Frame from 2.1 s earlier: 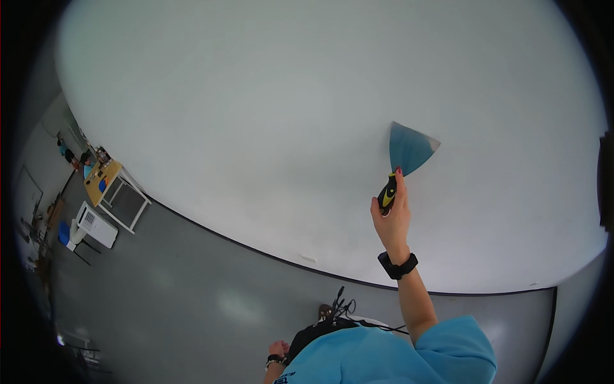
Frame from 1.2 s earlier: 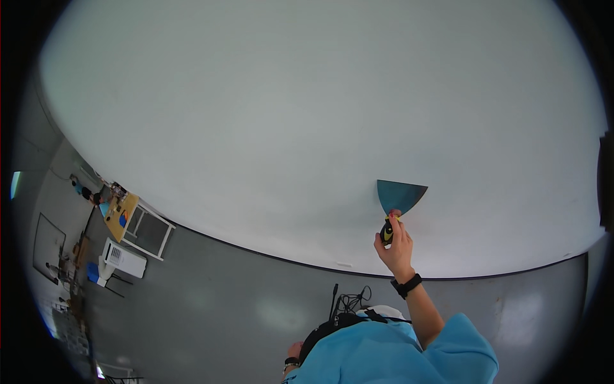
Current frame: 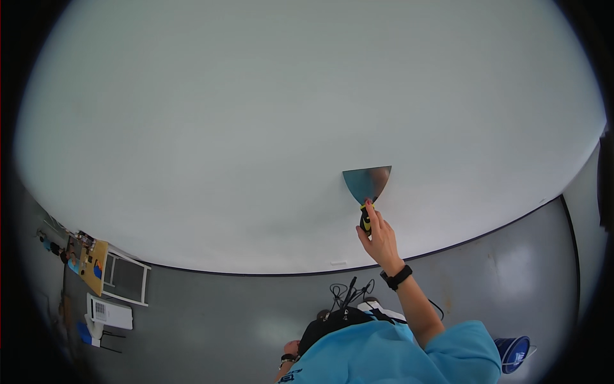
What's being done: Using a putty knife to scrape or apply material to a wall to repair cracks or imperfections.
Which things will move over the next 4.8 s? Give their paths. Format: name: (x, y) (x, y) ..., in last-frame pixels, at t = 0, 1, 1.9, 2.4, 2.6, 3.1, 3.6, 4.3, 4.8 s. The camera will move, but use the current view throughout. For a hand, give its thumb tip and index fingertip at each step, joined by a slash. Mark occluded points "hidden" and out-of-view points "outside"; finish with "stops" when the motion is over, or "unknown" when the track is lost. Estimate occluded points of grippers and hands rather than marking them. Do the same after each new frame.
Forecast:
putty knife with black and yellow handle: (367, 197) (371, 210) (367, 212) (361, 210) (355, 207) (353, 197) (345, 193) (331, 206) (331, 220)
right hand: (361, 227)/(369, 200) (345, 237)/(370, 215) (348, 238)/(363, 213) (350, 237)/(355, 214) (346, 233)/(350, 211) (342, 226)/(346, 203) (336, 220)/(348, 194) (328, 233)/(338, 214) (329, 244)/(336, 229)

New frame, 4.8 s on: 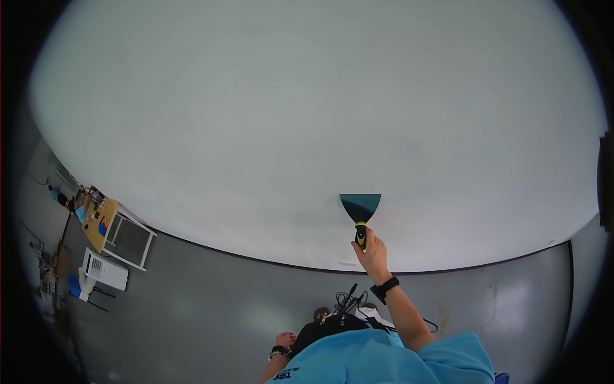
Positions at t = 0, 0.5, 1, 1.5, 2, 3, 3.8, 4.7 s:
putty knife with black and yellow handle: (361, 218) (361, 224) (366, 228) (365, 221) (363, 224) (359, 213) (333, 193) (336, 204)
right hand: (355, 241)/(364, 227) (355, 246)/(365, 237) (358, 246)/(368, 239) (354, 241)/(364, 234) (358, 242)/(367, 235) (350, 235)/(359, 228) (329, 220)/(338, 211) (347, 223)/(352, 215)

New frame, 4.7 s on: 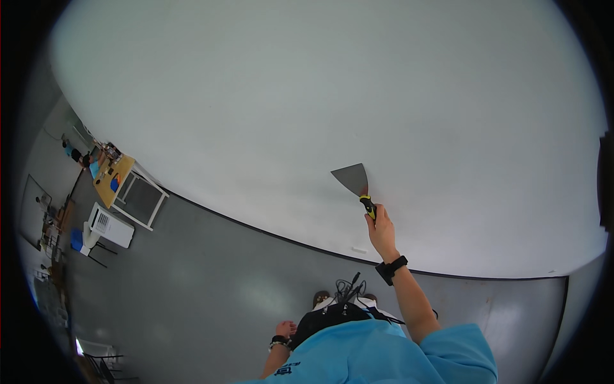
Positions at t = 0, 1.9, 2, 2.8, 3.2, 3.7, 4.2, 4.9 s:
putty knife with black and yellow handle: (361, 192) (342, 189) (344, 190) (353, 172) (354, 173) (363, 177) (356, 195) (355, 204)
left hand: (289, 318)/(292, 319) (287, 321)/(292, 321) (288, 320)/(292, 321) (274, 307)/(278, 308) (275, 300)/(278, 301) (273, 316)/(276, 317) (276, 314)/(278, 313) (258, 291)/(261, 293)
right hand: (368, 212)/(374, 205) (349, 209)/(355, 203) (350, 211)/(355, 204) (347, 195)/(352, 193) (346, 197)/(351, 195) (350, 195)/(352, 198) (348, 208)/(351, 212) (344, 217)/(348, 217)

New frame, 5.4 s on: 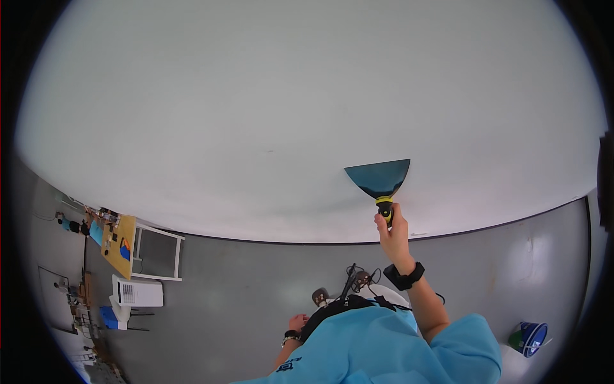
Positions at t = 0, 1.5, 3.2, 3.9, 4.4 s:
putty knife with black and yellow handle: (383, 192) (381, 169) (362, 175) (352, 199) (324, 208)
right hand: (374, 211)/(382, 206) (371, 196)/(376, 187) (352, 199)/(360, 192) (348, 215)/(353, 209) (328, 224)/(337, 220)

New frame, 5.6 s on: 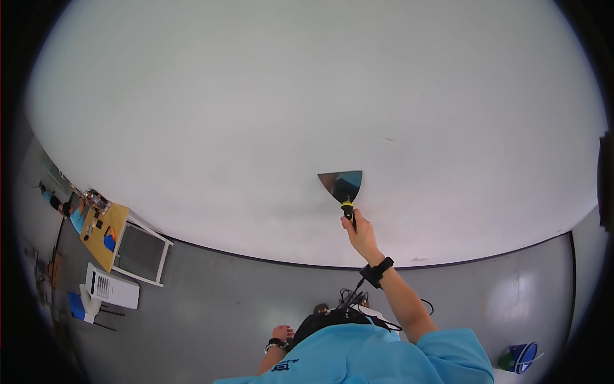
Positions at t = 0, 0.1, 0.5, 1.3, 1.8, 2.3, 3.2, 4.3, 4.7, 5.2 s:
putty knife with black and yellow handle: (345, 198) (362, 187) (386, 179) (337, 204) (332, 221) (316, 225) (356, 220) (281, 167) (255, 141) (276, 128)
left hand: (286, 323)/(290, 324) (284, 320)/(288, 322) (283, 321)/(288, 322) (284, 326)/(288, 326) (287, 330)/(292, 330) stops
right hand: (342, 218)/(350, 217) (350, 206)/(352, 209) (365, 197)/(362, 200) (349, 218)/(358, 209) (346, 218)/(343, 209) (326, 219)/(320, 214) (368, 216)/(364, 210) (315, 170)/(309, 157) (290, 151)/(287, 136) (314, 141)/(312, 127)

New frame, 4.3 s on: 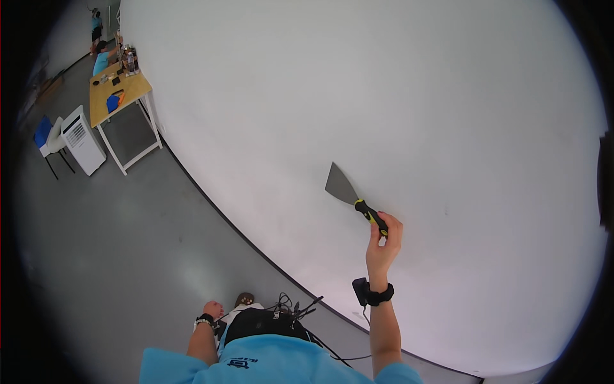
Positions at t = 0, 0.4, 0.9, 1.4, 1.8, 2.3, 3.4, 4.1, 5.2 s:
putty knife with black and yellow handle: (355, 200) (359, 170) (382, 177) (386, 177) (358, 156) (393, 177) (317, 202) (286, 208) (275, 159)
left hand: (219, 302)/(221, 304) (217, 305)/(220, 308) (217, 302)/(220, 304) (215, 302)/(218, 305) (216, 304)/(220, 307) (213, 304)/(217, 307) (190, 298)/(195, 300) (182, 317)/(183, 319) (159, 233)/(162, 238)
right hand: (376, 221)/(381, 211) (378, 199)/(385, 189) (400, 210)/(407, 200) (405, 210)/(412, 201) (380, 186)/(386, 175) (417, 211)/(424, 201) (327, 196)/(329, 186) (295, 213)/(293, 206) (283, 174)/(281, 161)

